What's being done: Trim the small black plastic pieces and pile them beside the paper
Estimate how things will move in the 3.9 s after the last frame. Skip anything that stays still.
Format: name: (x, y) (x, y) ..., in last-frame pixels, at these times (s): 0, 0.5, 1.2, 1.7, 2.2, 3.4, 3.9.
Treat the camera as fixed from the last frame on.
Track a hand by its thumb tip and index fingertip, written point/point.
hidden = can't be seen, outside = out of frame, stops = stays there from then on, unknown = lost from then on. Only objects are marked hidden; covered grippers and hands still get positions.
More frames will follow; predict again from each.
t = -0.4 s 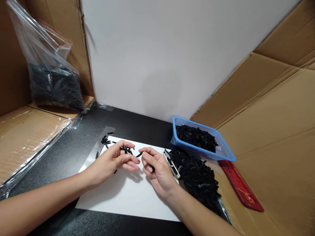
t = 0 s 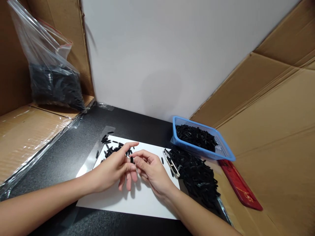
small black plastic piece: (132, 159) (133, 160) (135, 160) (138, 157) (138, 156) hidden hidden
small black plastic piece: hidden hidden hidden hidden hidden (136, 158) (143, 149)
left hand: (139, 162)/(140, 146) (139, 162)/(139, 154) (130, 155)/(129, 160) (139, 158)/(135, 153) (138, 159)/(133, 153) (137, 159)/(130, 156) (131, 153)/(134, 156)
right hand: (133, 157)/(131, 158) (134, 159)/(133, 161) (135, 164)/(132, 161) (139, 156)/(137, 154) (139, 155)/(137, 156) (137, 154)/(136, 158) (147, 146)/(142, 145)

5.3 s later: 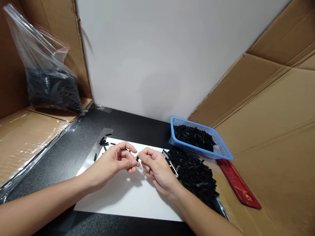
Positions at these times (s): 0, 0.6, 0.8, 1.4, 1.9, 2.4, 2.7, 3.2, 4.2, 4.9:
small black plastic piece: hidden hidden hidden (133, 161) (134, 159) (135, 159) (134, 158) (138, 156) hidden hidden
left hand: (140, 161)/(138, 155) (134, 149)/(130, 157) (133, 149)/(132, 155) (134, 160)/(133, 155) (136, 160)/(132, 158) (136, 161)/(130, 159) (134, 158)/(133, 154) (133, 157)/(133, 153) (125, 157)/(127, 159) (129, 153)/(127, 155)
right hand: (139, 152)/(142, 160) (164, 140)/(160, 146) (148, 144)/(145, 151) (135, 156)/(138, 162) (137, 154)/(138, 159) (137, 154)/(140, 161) (137, 154)/(136, 157) (142, 150)/(141, 155) (139, 152)/(133, 155) (142, 150)/(143, 160)

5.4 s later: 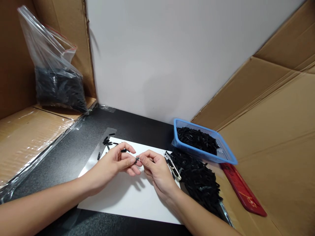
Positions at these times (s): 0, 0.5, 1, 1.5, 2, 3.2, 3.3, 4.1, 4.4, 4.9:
small black plastic piece: hidden (133, 155) (137, 158) (137, 159) (138, 160) (137, 158) (138, 157) hidden hidden hidden
left hand: (138, 156)/(135, 154) (134, 153)/(133, 149) (137, 156)/(133, 150) (112, 171)/(125, 162) (123, 152)/(123, 156) (140, 159)/(144, 161) (138, 158)/(140, 159) (137, 162)/(139, 156) (137, 156)/(139, 156) (137, 157)/(138, 156)
right hand: (139, 155)/(139, 160) (141, 154)/(137, 154) (140, 152)/(141, 160) (140, 153)/(136, 154) (141, 154)/(137, 155) (137, 157)/(135, 158) (140, 155)/(137, 155) (143, 155)/(141, 155) (143, 157)/(141, 155) (144, 156)/(144, 157)

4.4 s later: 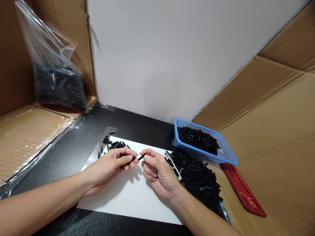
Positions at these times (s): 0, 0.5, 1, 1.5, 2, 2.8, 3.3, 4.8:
small black plastic piece: hidden hidden hidden (132, 158) (134, 152) (138, 158) hidden hidden
left hand: (137, 156)/(139, 156) (137, 157)/(138, 156) (136, 152)/(137, 153) (137, 152)/(132, 159) (135, 155)/(134, 150) (137, 156)/(138, 161) (135, 153)/(134, 150) (139, 162)/(140, 149)
right hand: (144, 157)/(141, 155) (144, 156)/(145, 157) (149, 156)/(151, 159) (139, 156)/(138, 156) (140, 157)/(137, 155) (139, 156)/(135, 153) (153, 151)/(148, 154) (134, 158)/(136, 165)

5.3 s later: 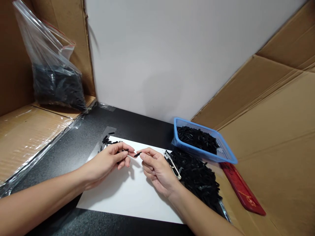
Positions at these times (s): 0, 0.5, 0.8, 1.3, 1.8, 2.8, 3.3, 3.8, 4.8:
left hand: (133, 151)/(135, 153) (135, 156)/(137, 146) (136, 160)/(138, 146) (135, 155)/(136, 153) (139, 163)/(137, 152) (136, 159)/(137, 147) (132, 153)/(133, 146) (137, 158)/(137, 160) (141, 162)/(140, 173)
right hand: (141, 154)/(140, 154) (141, 151)/(142, 161) (135, 155)/(137, 159) (140, 153)/(137, 153) (135, 156)/(137, 162) (137, 152)/(138, 158) (141, 152)/(137, 152) (141, 152)/(137, 152) (138, 157)/(134, 159)

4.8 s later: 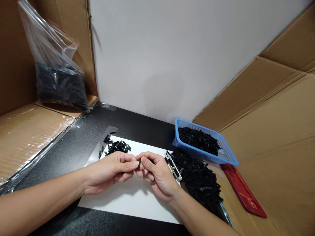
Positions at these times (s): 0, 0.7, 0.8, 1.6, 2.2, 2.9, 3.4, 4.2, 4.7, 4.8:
left hand: (143, 161)/(142, 173) (140, 155)/(135, 167) (140, 157)/(136, 169) (137, 157)/(139, 148) (132, 162)/(137, 145) (138, 152)/(138, 158) (140, 155)/(136, 158) (139, 156)/(134, 159) (141, 155)/(137, 162) (140, 156)/(138, 163)
right hand: (140, 156)/(136, 158) (138, 161)/(142, 158) (140, 159)/(140, 153) (144, 150)/(140, 155) (142, 152)/(142, 157) (143, 153)/(138, 153) (142, 152)/(140, 154) (141, 154)/(138, 153) (152, 149)/(154, 160) (149, 146)/(150, 159)

